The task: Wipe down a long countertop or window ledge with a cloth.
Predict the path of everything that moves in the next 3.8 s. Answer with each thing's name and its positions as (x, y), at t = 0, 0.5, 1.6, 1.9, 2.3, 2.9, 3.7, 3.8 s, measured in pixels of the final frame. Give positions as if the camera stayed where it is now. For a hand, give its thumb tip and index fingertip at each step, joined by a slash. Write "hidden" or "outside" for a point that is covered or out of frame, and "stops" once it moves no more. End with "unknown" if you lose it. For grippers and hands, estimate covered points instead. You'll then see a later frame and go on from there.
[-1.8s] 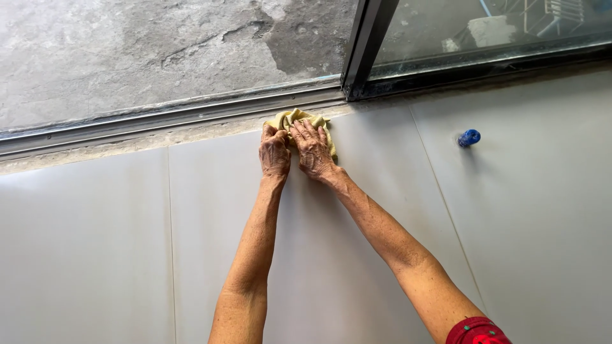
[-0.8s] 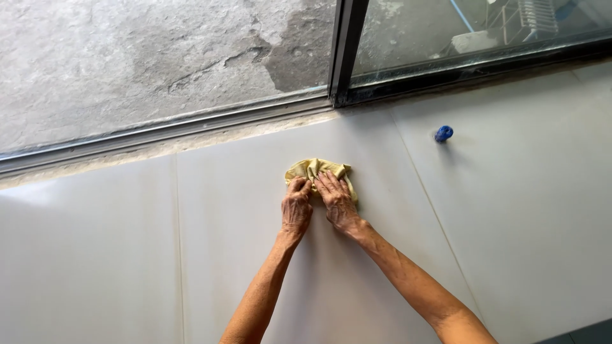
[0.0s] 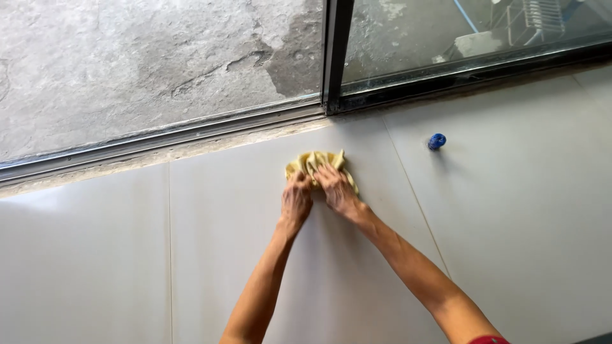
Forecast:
yellow cloth: (318, 167) (341, 203) (323, 132) (344, 188) (396, 280) (416, 334) (407, 304) (423, 330)
left hand: (305, 187)/(310, 180) (323, 221)/(332, 210) (309, 148)/(315, 140) (330, 211)/(337, 200) (381, 311)/(389, 295) outside (397, 333)/(403, 321) outside
right hand: (330, 185)/(317, 173) (352, 231)/(337, 208) (329, 146)/(318, 135) (353, 206)/(339, 193) (409, 301)/(391, 283) outside/(414, 341) (425, 325)/(405, 310) outside/(423, 339)

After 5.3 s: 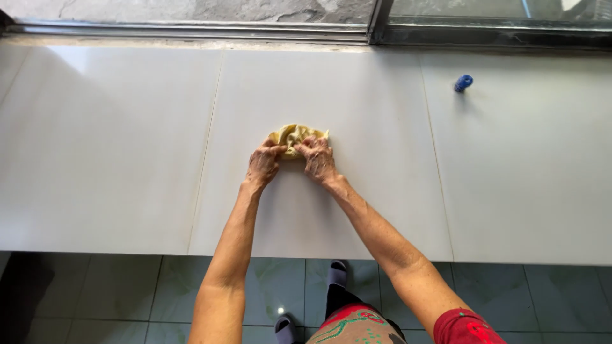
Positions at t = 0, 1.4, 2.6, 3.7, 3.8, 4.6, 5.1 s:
yellow cloth: (297, 140) (400, 238) (379, 100) (376, 62) (379, 68) (424, 184) (445, 236)
left hand: (275, 156)/(287, 146) (384, 252)/(392, 236) (377, 107)/(374, 100) (375, 68)/(374, 61) (378, 74)/(379, 65) (409, 200)/(414, 192) (429, 253)/(436, 239)
right hand: (310, 157)/(295, 147) (403, 268)/(396, 248) (381, 106)/(382, 102) (382, 71)/(379, 65) (386, 78)/(380, 71) (429, 198)/(423, 191) (453, 260)/(449, 250)

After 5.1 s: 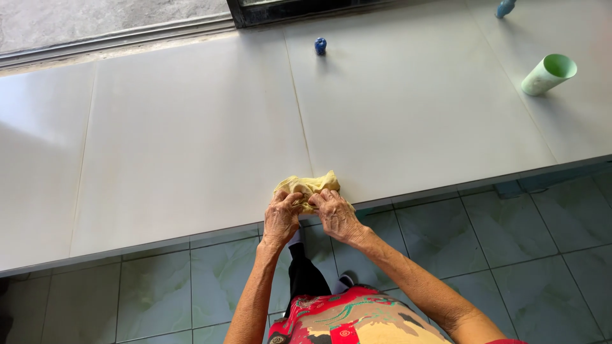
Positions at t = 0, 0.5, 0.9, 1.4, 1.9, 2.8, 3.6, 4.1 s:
yellow cloth: (309, 190) (302, 136) (290, 92) (286, 47) (289, 56) (330, 57) (337, 150) (336, 107)
left hand: (298, 208)/(302, 194) (295, 150)/(294, 144) (291, 100)/(284, 96) (283, 51)/(279, 47) (281, 68)/(281, 61) (327, 75)/(327, 61) (325, 179)/(328, 159) (331, 129)/(326, 110)
right hand: (317, 211)/(312, 202) (307, 150)/(305, 143) (294, 99)/(294, 94) (289, 49)/(286, 41) (294, 73)/(289, 62) (337, 63)/(333, 57) (343, 166)/(342, 147) (335, 122)/(335, 101)

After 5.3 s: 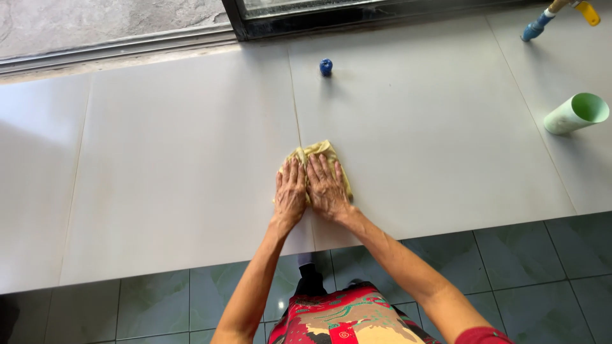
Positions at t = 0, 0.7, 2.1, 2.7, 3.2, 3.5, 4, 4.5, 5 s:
yellow cloth: (312, 167) (353, 203) (357, 58) (359, 54) (364, 59) (387, 50) (449, 38) (433, 64) (415, 14)
left hand: (300, 186)/(299, 161) (337, 227)/(342, 196) (349, 69)/(348, 49) (353, 70)/(350, 49) (358, 76)/(354, 52) (384, 67)/(380, 43) (450, 50)/(449, 29) (426, 86)/(430, 67) (404, 35)/(419, 6)
right hand: (310, 187)/(309, 160) (358, 222)/(353, 200) (355, 72)/(357, 51) (360, 67)/(359, 49) (364, 69)/(362, 51) (392, 65)/(388, 46) (457, 53)/(460, 40) (440, 82)/(436, 64) (431, 27)/(422, 14)

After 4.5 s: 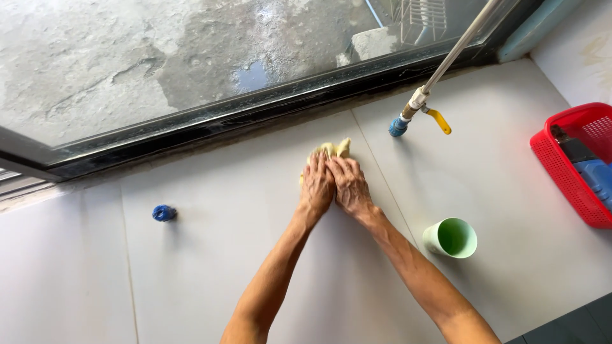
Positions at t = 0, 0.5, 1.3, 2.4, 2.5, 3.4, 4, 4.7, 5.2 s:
yellow cloth: (328, 158) (287, 119) (287, 123) (319, 115) (343, 111) (340, 223) (322, 132) (316, 221) outside
left hand: (327, 179)/(327, 158) (281, 143)/(288, 112) (283, 151)/(279, 127) (320, 139)/(318, 114) (343, 138)/(344, 110) (336, 258)/(343, 231) (323, 157)/(320, 135) (312, 250)/(314, 224) outside
right hand: (339, 181)/(330, 161) (309, 132)/(295, 118) (298, 141)/(287, 126) (328, 126)/(325, 119) (348, 122)/(346, 114) (349, 245)/(349, 224) (325, 145)/(324, 131) (330, 240)/(317, 219) outside

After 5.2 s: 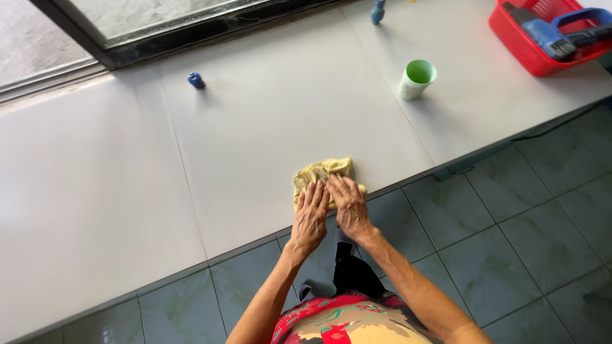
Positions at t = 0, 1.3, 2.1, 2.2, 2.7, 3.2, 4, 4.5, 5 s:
yellow cloth: (326, 181) (384, 161) (414, 157) (425, 149) (476, 130) (518, 114) (573, 85) (515, 115) (461, 111)
left hand: (317, 215)/(325, 188) (365, 187)/(383, 169) (402, 182)/(418, 165) (414, 175)/(430, 158) (462, 154)/(480, 138) (506, 137)/(525, 122) (557, 112)/(574, 90) (497, 140)/(511, 122) (450, 142)/(456, 117)
right hand: (340, 199)/(328, 181) (383, 182)/(389, 167) (416, 176)/(422, 164) (429, 169)/(435, 156) (476, 151)/(485, 136) (521, 134)/(531, 120) (572, 102)/(579, 92) (513, 136)/(520, 119) (462, 124)/(458, 111)

